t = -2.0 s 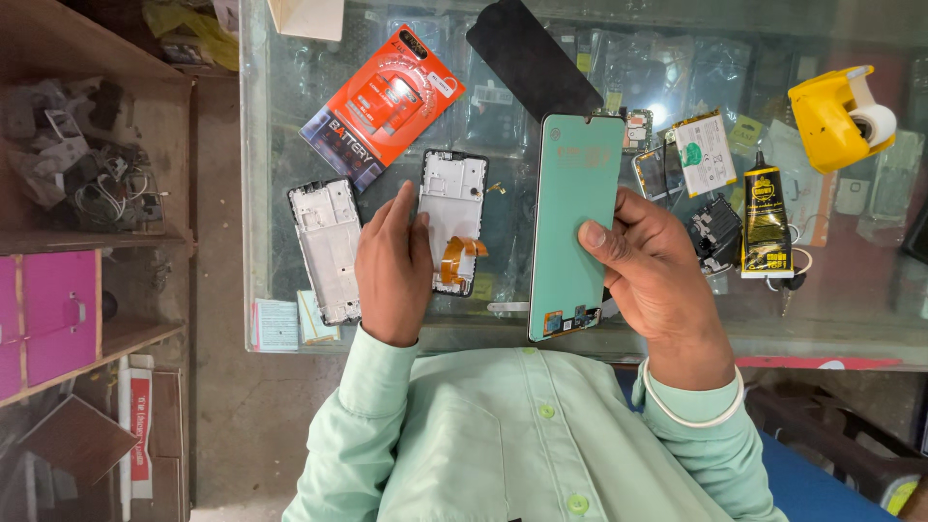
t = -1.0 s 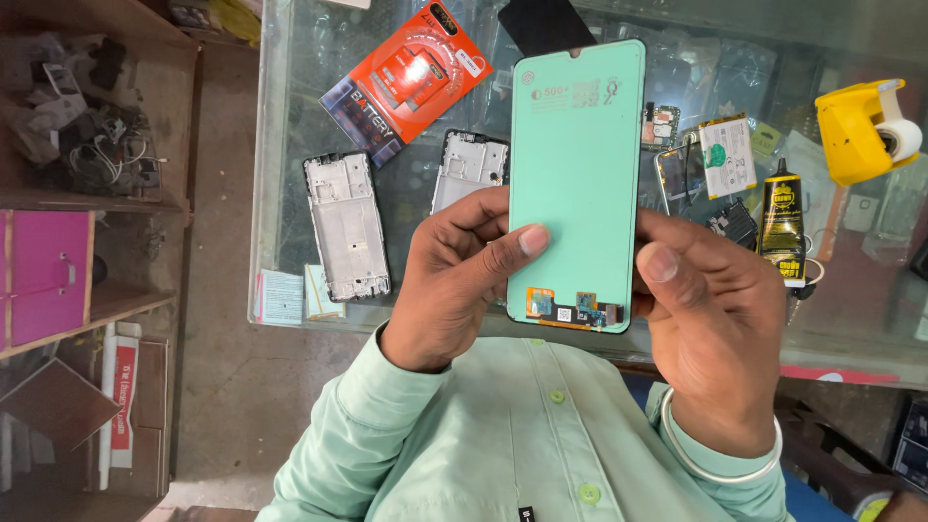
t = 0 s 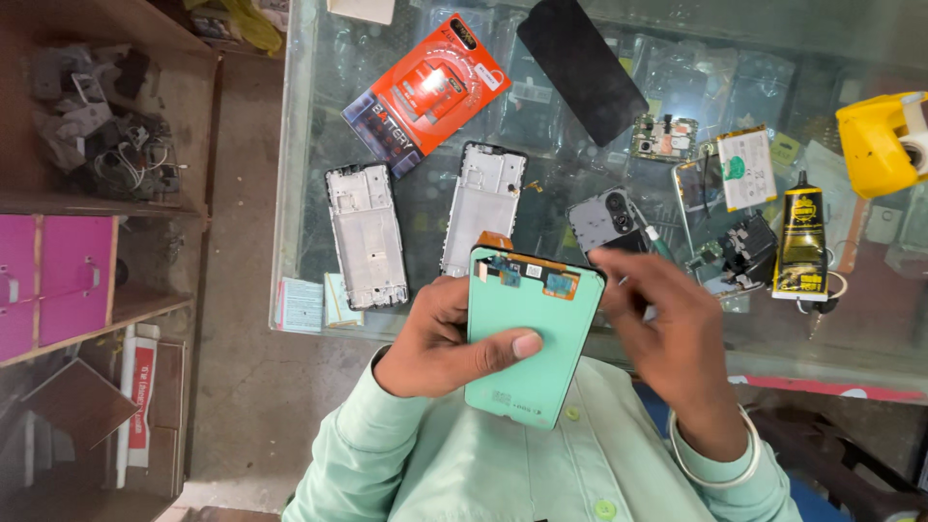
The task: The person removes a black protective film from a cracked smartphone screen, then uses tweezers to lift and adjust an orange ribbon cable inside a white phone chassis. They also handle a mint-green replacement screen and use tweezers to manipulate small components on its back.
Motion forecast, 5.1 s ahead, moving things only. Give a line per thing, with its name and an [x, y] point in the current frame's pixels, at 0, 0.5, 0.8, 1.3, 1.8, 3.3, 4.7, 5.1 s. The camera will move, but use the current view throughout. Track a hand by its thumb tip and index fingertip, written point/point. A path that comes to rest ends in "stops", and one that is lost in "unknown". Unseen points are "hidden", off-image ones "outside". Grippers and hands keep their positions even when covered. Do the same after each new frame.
mint-green replacement phone screen: [528, 336] [520, 358] [524, 353] [540, 356] [535, 356] [537, 366] [546, 375] [550, 355]
curved metal tweezers: hidden hidden [759, 284] [742, 299] [770, 315] [747, 340] [755, 327] [751, 269]
left hand: [528, 345]/[543, 308] [519, 371]/[537, 332] [530, 364]/[548, 323] [539, 371]/[558, 329] [541, 368]/[554, 329] [540, 378]/[553, 337] [552, 386]/[568, 341] [548, 382]/[569, 337]
right hand: [604, 295]/[601, 260] [577, 303]/[580, 264] [755, 291]/[735, 268] [758, 313]/[771, 300] [723, 318]/[752, 296] [690, 333]/[731, 318] [701, 320]/[739, 309] [709, 293]/[712, 262]

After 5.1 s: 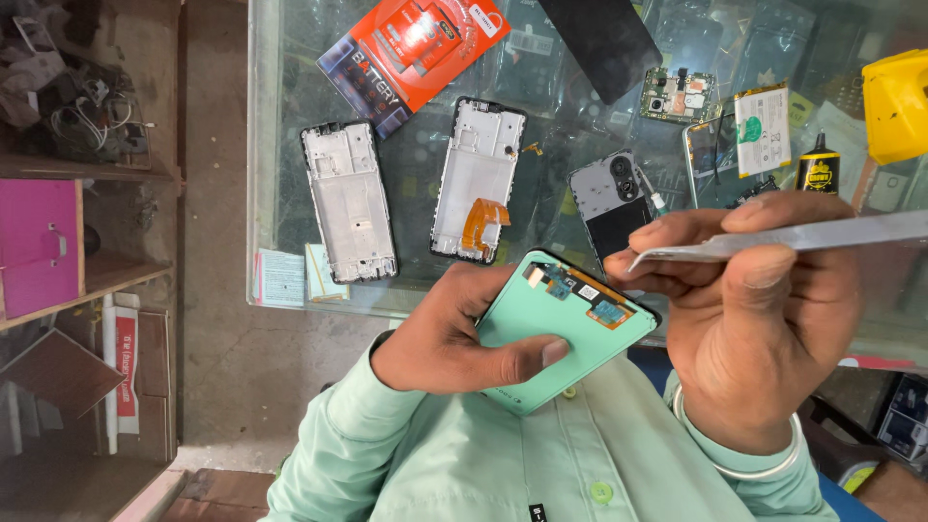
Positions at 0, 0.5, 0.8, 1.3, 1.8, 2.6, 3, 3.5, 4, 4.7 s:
mint-green replacement phone screen: [554, 331] [556, 352] [551, 354] [554, 364] [550, 323] [550, 319] [553, 318] [557, 321] [562, 326] [550, 350]
curved metal tweezers: [790, 238] [753, 257] [748, 265] [756, 283] [794, 267] [688, 299] [694, 314] [727, 340] [779, 331] hidden
left hand: [551, 359]/[575, 311] [548, 376]/[573, 327] [546, 380]/[569, 329] [549, 387]/[572, 334] [544, 359]/[542, 330] [550, 353]/[542, 309] [563, 354]/[550, 317] [566, 356]/[541, 333] [563, 362]/[542, 339] [550, 377]/[568, 331]
right hand: [742, 265]/[741, 230] [649, 286]/[705, 239] [646, 291]/[701, 241] [654, 305]/[711, 254] [633, 305]/[722, 262] [590, 283]/[671, 279] [591, 277]/[671, 287] [603, 282]/[695, 326] [621, 291]/[719, 312] [839, 270]/[876, 268]

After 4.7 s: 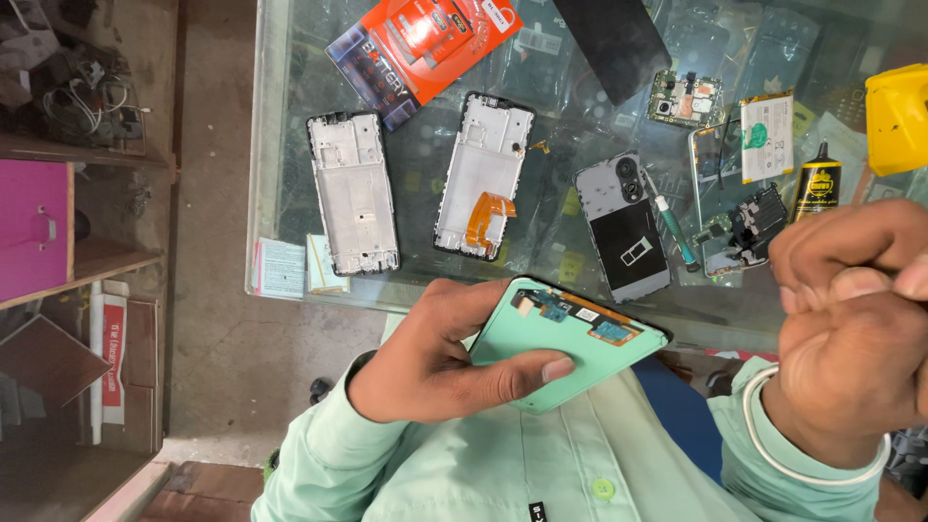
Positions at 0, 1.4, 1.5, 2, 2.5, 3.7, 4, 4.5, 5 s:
mint-green replacement phone screen: [557, 345] [550, 315] [551, 313] [557, 316] [489, 282] [477, 235] [484, 216] [469, 170] [476, 174]
curved metal tweezers: hidden [667, 356] [662, 357] [693, 364] hidden [746, 294] [704, 306] [704, 299] [590, 332]
left hand: [556, 372]/[575, 327] [557, 339]/[557, 292] [558, 340]/[558, 293] [562, 343]/[560, 298] [499, 294]/[506, 253] [467, 202]/[480, 158] [459, 178]/[490, 132] [305, 155]/[492, 87] [380, 128]/[495, 111]
right hand: [842, 273]/[879, 272] [594, 281]/[664, 308] [590, 279]/[660, 301] [606, 280]/[684, 324] [661, 228]/[683, 232] [718, 298]/[713, 257] [694, 309]/[675, 273] [699, 305]/[679, 261] [516, 343]/[565, 328]

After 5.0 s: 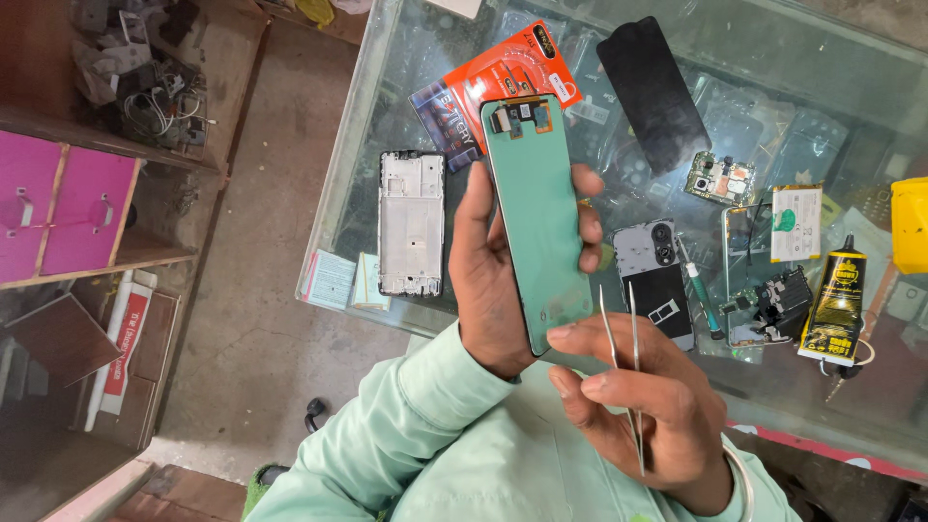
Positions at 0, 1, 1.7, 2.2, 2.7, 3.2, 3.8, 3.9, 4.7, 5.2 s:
mint-green replacement phone screen: [538, 223] [531, 227] [568, 261] [556, 253] [576, 302] [553, 293] [539, 273] [529, 270] [513, 276] [520, 292]
curved metal tweezers: [626, 377] [602, 395] [624, 306] [705, 411] [908, 407] [881, 377] [757, 447] [757, 475] [757, 495] [758, 498]
left hand: [462, 174]/[564, 174] [487, 182]/[547, 171] [524, 216]/[561, 170] [514, 216]/[564, 171] [484, 214]/[632, 213] [509, 305]/[621, 215] [529, 282]/[562, 241] [520, 278]/[559, 244] [516, 295]/[550, 258] [537, 318]/[572, 284]
right hand: [553, 379]/[606, 369] [547, 363]/[580, 371] [567, 315]/[596, 330] [613, 397]/[673, 404] [828, 340]/[883, 344] outside/[861, 322] [714, 439]/[765, 401] [698, 442]/[745, 416] [679, 446]/[721, 427] [670, 453]/[709, 424]

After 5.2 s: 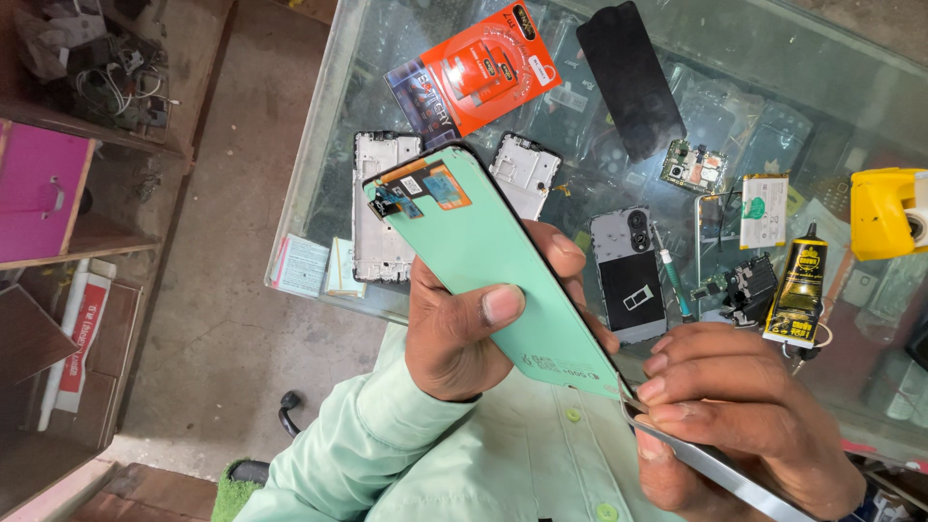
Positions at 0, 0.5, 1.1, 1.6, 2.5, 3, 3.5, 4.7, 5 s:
mint-green replacement phone screen: [490, 273] [517, 295] [572, 332] [593, 393] [588, 397] [588, 398] [561, 384] [565, 397] [564, 399]
curved metal tweezers: [718, 468] [735, 465] [764, 462] [872, 400] [825, 372] [786, 372] [749, 315] [747, 327] [748, 330]
left hand: [508, 299]/[543, 264] [534, 327]/[574, 292] [586, 373]/[616, 328] [557, 405]/[628, 261] [532, 290]/[640, 307] [536, 299]/[647, 294] [524, 273]/[633, 282] [533, 288]/[637, 289] [532, 290]/[634, 293]
right hand: [636, 429]/[674, 399] [642, 425]/[675, 397] [675, 417]/[711, 385] [789, 375]/[825, 346] [776, 362]/[812, 341] [716, 363]/[752, 303] [757, 344]/[748, 291] [721, 349]/[727, 309] [710, 346]/[724, 311]

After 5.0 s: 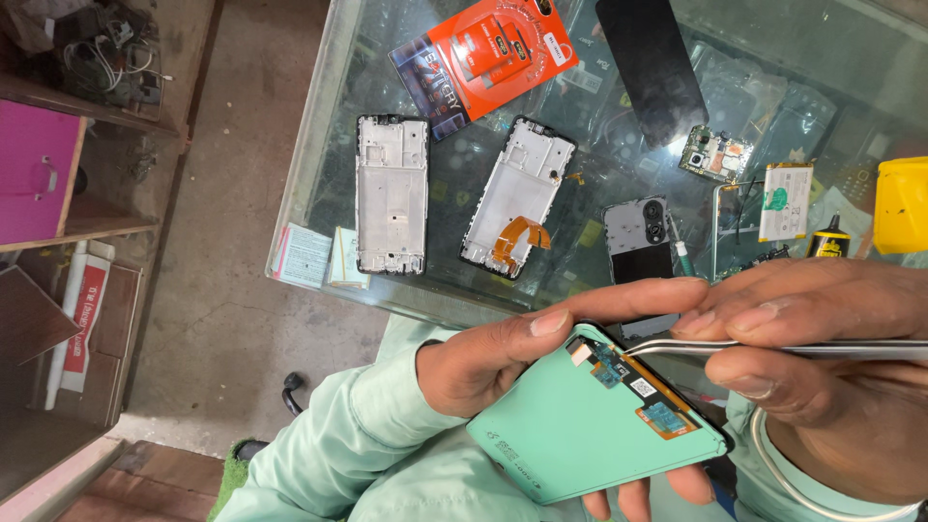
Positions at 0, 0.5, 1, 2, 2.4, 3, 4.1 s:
curved metal tweezers: [790, 348] [812, 333] [814, 338] [799, 357] [824, 355] [827, 379] [836, 399]
left hand: [560, 302]/[664, 302] [564, 305]/[666, 300] [565, 306]/[666, 304] [563, 302]/[666, 305] [527, 273]/[654, 294] [524, 284]/[669, 341] [531, 286]/[683, 356]
right hand: [745, 361]/[766, 327] [765, 340]/[779, 320] [767, 353]/[794, 323] [785, 389]/[810, 333] [834, 394]/[853, 343] [772, 391]/[757, 360] [794, 414]/[773, 374]

